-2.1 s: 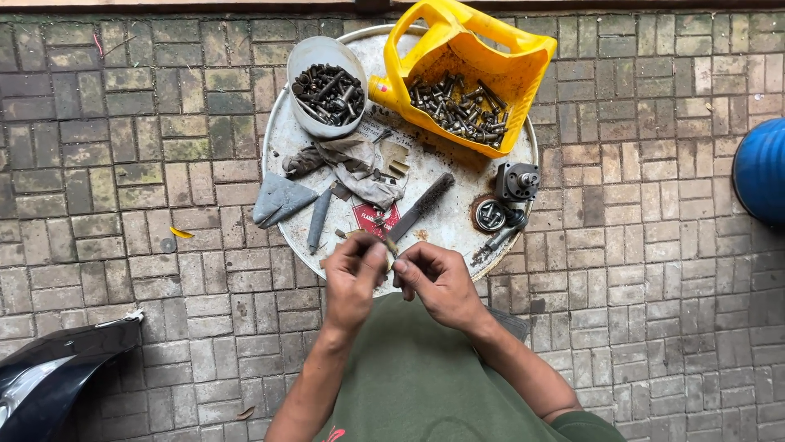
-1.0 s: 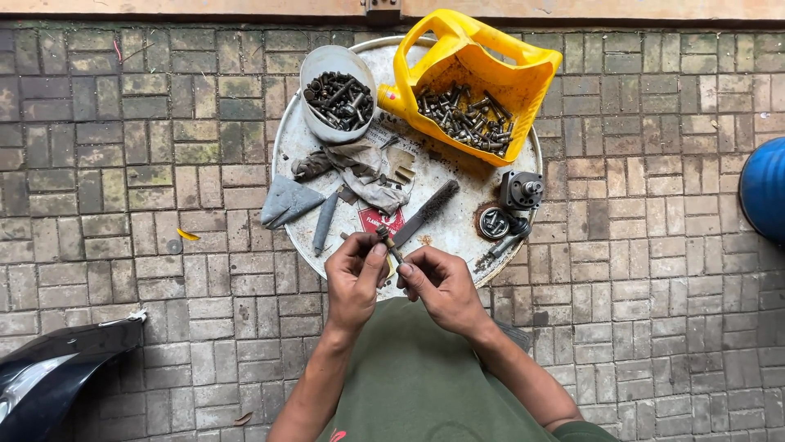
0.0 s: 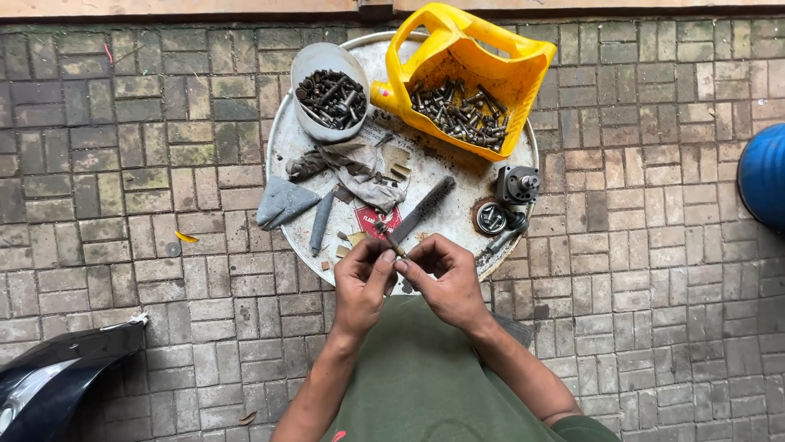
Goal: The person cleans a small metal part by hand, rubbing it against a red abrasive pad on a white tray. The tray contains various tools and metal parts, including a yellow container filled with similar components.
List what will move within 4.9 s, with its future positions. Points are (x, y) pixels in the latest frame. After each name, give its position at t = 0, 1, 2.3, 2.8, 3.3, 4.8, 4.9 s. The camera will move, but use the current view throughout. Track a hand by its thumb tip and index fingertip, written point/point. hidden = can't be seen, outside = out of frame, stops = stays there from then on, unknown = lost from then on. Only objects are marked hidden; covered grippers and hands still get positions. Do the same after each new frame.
small metal bolt: (391, 242) (390, 243) (395, 244) (394, 243) (385, 246) (390, 283) (391, 290)
small piece of sandpaper: (400, 257) (396, 247) (399, 247) (399, 247) (399, 250) (398, 287) (401, 291)
left hand: (390, 251)/(396, 252) (382, 248)/(386, 252) (387, 248)/(395, 251) (385, 247)/(391, 251) (383, 247)/(390, 248) (400, 290)/(401, 257) (400, 298)/(404, 282)
right hand: (397, 261)/(406, 259) (410, 248)/(406, 267) (419, 237)/(415, 275) (415, 239)/(415, 279) (409, 243)/(411, 268) (401, 287)/(407, 297) (403, 294)/(411, 301)

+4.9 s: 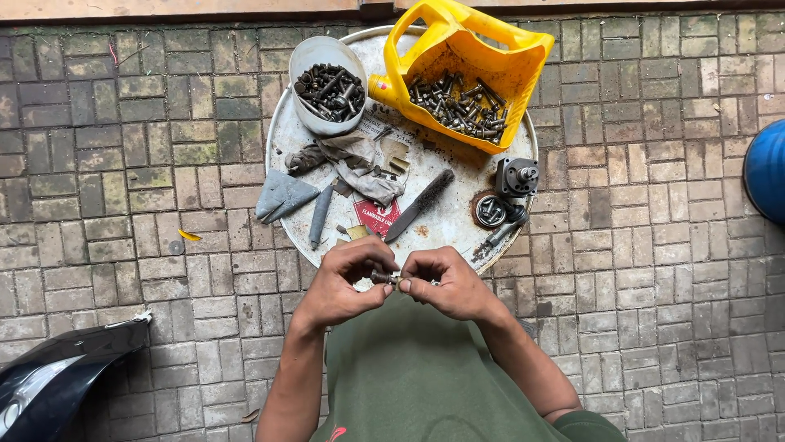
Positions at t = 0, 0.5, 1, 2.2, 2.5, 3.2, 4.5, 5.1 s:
small metal bolt: (386, 279) (395, 289) (405, 283) (332, 249) (333, 235) (356, 221) (386, 231) (386, 219)
small piece of sandpaper: (396, 280) (406, 292) (407, 259) (358, 236) (345, 238) (386, 229) (397, 229) (395, 217)
dark wire brush: (420, 203) (420, 203) (420, 203) (420, 203) (420, 203) (420, 203) (418, 204) (408, 176)
left hand: (395, 286)/(398, 270) (394, 293)/(394, 286) (405, 289)/(400, 277) (323, 249)/(332, 242) (335, 257)/(327, 242) (350, 227)/(360, 228) (393, 237)/(390, 230) (384, 235)/(381, 228)
right hand: (398, 283)/(407, 290) (409, 290)/(422, 301) (409, 262)/(408, 264) (365, 249)/(362, 244) (349, 242)/(350, 241) (392, 226)/(382, 229) (396, 228)/(400, 221) (394, 218)/(396, 212)

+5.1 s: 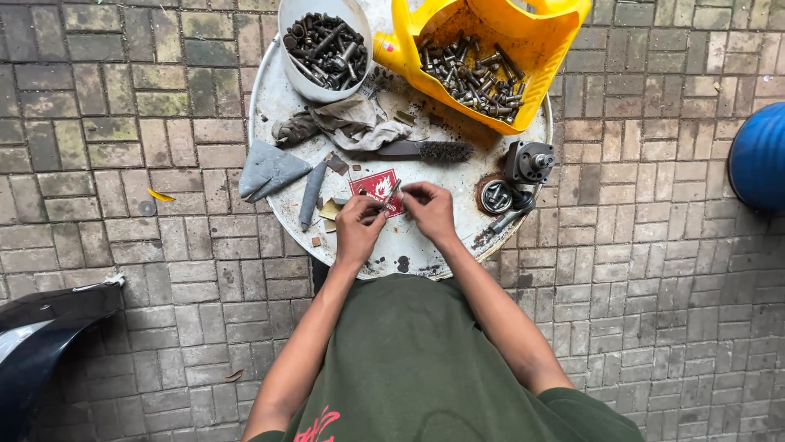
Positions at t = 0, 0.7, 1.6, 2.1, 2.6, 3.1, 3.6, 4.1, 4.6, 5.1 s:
small piece of sandpaper: (400, 195) (396, 208) (391, 209) (389, 210) (388, 208) (388, 206) (388, 201) (393, 197) (391, 202) (391, 205)
left hand: (387, 214)/(384, 206) (388, 220)/(387, 221) (388, 218)/(386, 219) (386, 217)/(384, 218) (383, 215)/(382, 215) stops
right hand: (399, 197)/(401, 190) (398, 205)/(400, 204) (392, 210)/(394, 209) (391, 211)/(391, 210) (389, 210)/(390, 209) (388, 208)/(387, 209) (390, 201)/(391, 202) (393, 196)/(396, 197) (391, 203)/(392, 204) (390, 207)/(392, 207)

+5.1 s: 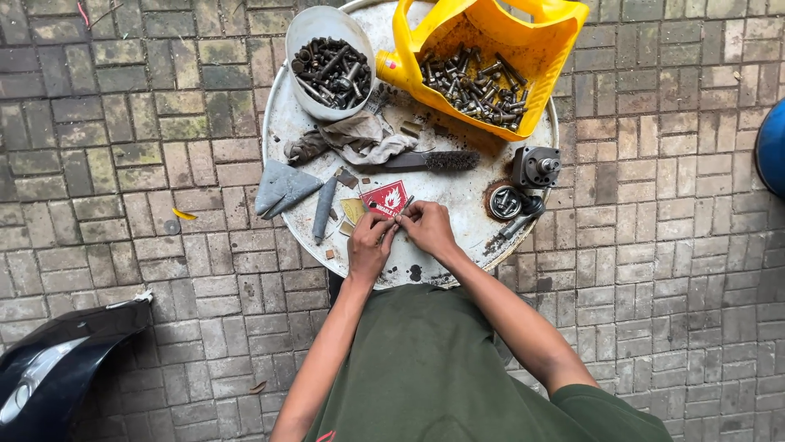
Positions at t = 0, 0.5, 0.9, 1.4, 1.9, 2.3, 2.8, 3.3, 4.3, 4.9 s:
right hand: (399, 218)/(401, 218) (398, 217)/(399, 217) (404, 209)/(406, 210) (401, 208)/(402, 210) (401, 217)/(401, 215) (406, 203)/(408, 203) (401, 215)/(403, 215) (398, 210)/(400, 210) (398, 207)/(402, 209) (398, 203)/(401, 203)

